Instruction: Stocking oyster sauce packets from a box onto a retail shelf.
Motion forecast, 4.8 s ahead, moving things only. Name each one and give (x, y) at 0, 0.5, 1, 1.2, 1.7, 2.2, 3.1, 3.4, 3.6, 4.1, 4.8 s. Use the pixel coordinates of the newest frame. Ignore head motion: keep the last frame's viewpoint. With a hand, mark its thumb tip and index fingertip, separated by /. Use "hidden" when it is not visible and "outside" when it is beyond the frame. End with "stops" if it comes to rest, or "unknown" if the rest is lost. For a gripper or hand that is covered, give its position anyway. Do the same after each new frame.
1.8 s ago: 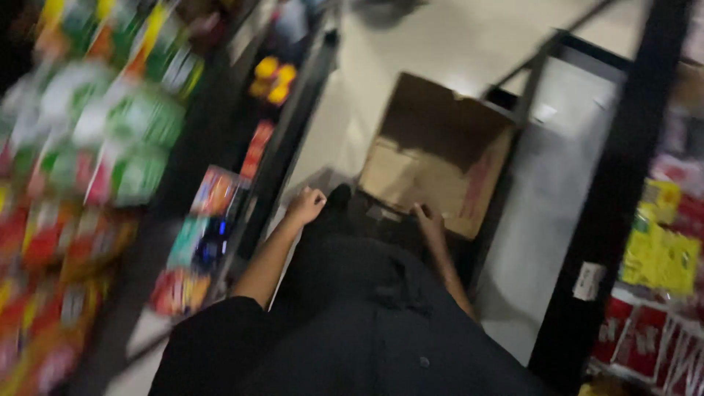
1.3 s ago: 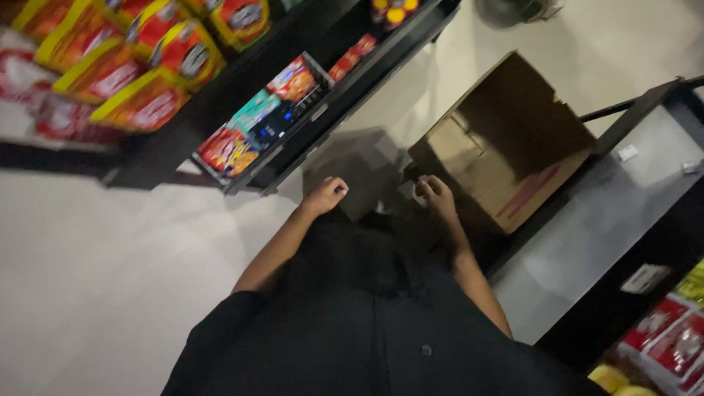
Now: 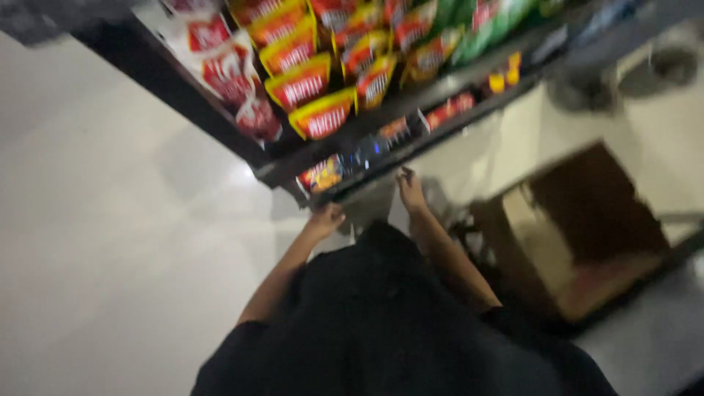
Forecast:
black smartphone: (362, 156) (362, 156) (375, 155) (375, 153) (380, 160) (395, 215) (395, 372) outside outside outside outside
left hand: (346, 217)/(340, 207) (362, 206)/(358, 199) (360, 201)/(352, 197) (363, 202)/(357, 198) (364, 210)/(359, 207) (344, 239)/(338, 233) (397, 370)/(378, 359) outside outside outside outside
right hand: (399, 175)/(404, 167) (387, 153)/(396, 137) (386, 129)/(390, 127) (390, 129)/(390, 128) (395, 140)/(389, 139) (415, 199)/(404, 203) (418, 388)/(408, 378) outside outside outside outside

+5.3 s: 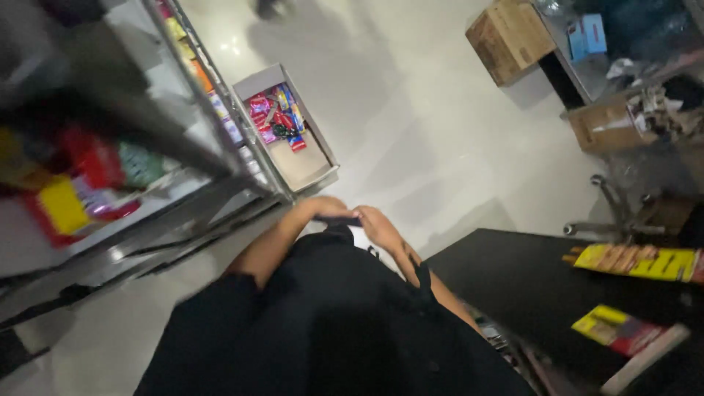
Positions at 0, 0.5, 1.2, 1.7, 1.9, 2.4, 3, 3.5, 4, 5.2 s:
black smartphone: (338, 220) (393, 145) (322, 36) outside outside outside outside outside outside hidden
left hand: (356, 213)/(342, 219) (379, 126)/(383, 140) (300, 42)/(305, 45) outside outside outside outside outside outside outside
right hand: (358, 214)/(353, 212) (408, 129)/(404, 133) (342, 28)/(325, 7) outside outside outside outside outside outside outside

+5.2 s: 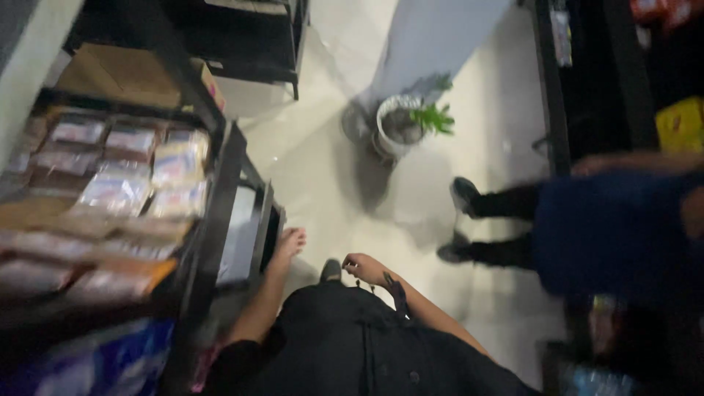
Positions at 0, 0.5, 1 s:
left hand: (303, 227)/(304, 229) (313, 147)/(309, 152) (264, 135)/(248, 148)
right hand: (345, 265)/(343, 263) (375, 119)/(370, 122) (302, 53)/(303, 60)

